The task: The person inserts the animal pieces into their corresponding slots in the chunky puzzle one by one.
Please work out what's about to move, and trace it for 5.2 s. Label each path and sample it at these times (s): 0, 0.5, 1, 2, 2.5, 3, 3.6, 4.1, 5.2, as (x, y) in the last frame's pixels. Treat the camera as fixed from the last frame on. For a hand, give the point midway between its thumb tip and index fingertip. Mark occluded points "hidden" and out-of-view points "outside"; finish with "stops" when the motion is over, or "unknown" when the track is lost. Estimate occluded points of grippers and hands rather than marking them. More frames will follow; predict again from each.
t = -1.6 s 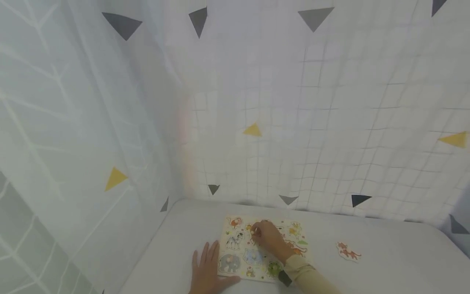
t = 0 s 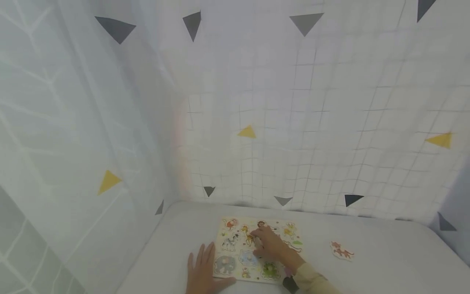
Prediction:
orange tiger puzzle piece: (342, 252) (342, 252) (342, 252) (341, 250) (341, 250) (337, 247) (323, 242) (310, 240) (290, 247)
right hand: (257, 245) (267, 236) (287, 237) (341, 245) (347, 250) (346, 248) (329, 244) (314, 241) (297, 248)

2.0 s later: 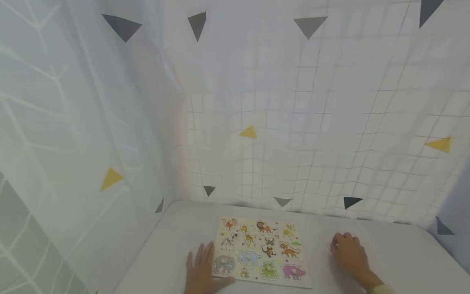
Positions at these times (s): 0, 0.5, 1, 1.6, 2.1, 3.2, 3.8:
orange tiger puzzle piece: (340, 252) (340, 251) (336, 248) (322, 243) (309, 241) (289, 248) hidden
right hand: (339, 247) (345, 252) (344, 249) (328, 245) (313, 242) (295, 249) unknown

